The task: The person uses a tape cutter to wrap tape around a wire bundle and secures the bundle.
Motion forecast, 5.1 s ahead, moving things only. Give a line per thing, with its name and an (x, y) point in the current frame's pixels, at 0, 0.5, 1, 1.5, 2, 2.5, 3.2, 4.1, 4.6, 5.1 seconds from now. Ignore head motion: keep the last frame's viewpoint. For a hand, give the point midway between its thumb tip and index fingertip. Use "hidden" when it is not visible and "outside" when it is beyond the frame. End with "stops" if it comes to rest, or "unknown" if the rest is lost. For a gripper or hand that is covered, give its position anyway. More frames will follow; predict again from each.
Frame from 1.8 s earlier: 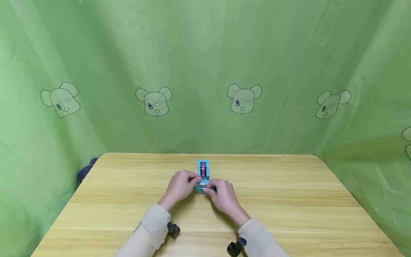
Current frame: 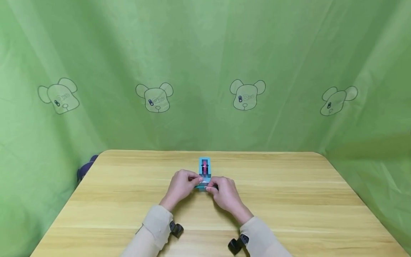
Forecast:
green wire bundle: (205, 187) (205, 187) (205, 189) (206, 188) (205, 187) (207, 184) (209, 181) stops
left hand: (212, 178) (212, 178) (212, 178) (212, 178) (212, 176) (215, 177) (217, 179) (220, 180) stops
right hand: (217, 188) (217, 188) (217, 190) (218, 188) (218, 188) (219, 186) (221, 184) stops

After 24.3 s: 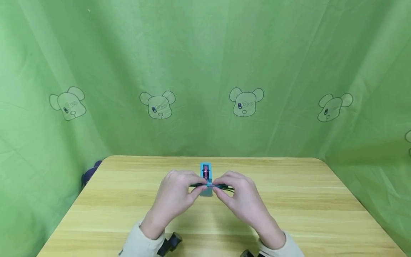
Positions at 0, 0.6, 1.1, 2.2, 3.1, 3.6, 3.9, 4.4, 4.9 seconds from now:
green wire bundle: (210, 185) (209, 186) (209, 186) (209, 189) (209, 197) (208, 205) (207, 209) (207, 215) (207, 220)
left hand: (218, 186) (214, 185) (211, 186) (207, 189) (204, 196) (204, 205) (202, 209) (203, 215) (203, 219)
right hand: (222, 187) (224, 187) (228, 188) (231, 191) (232, 199) (232, 207) (231, 210) (231, 215) (230, 220)

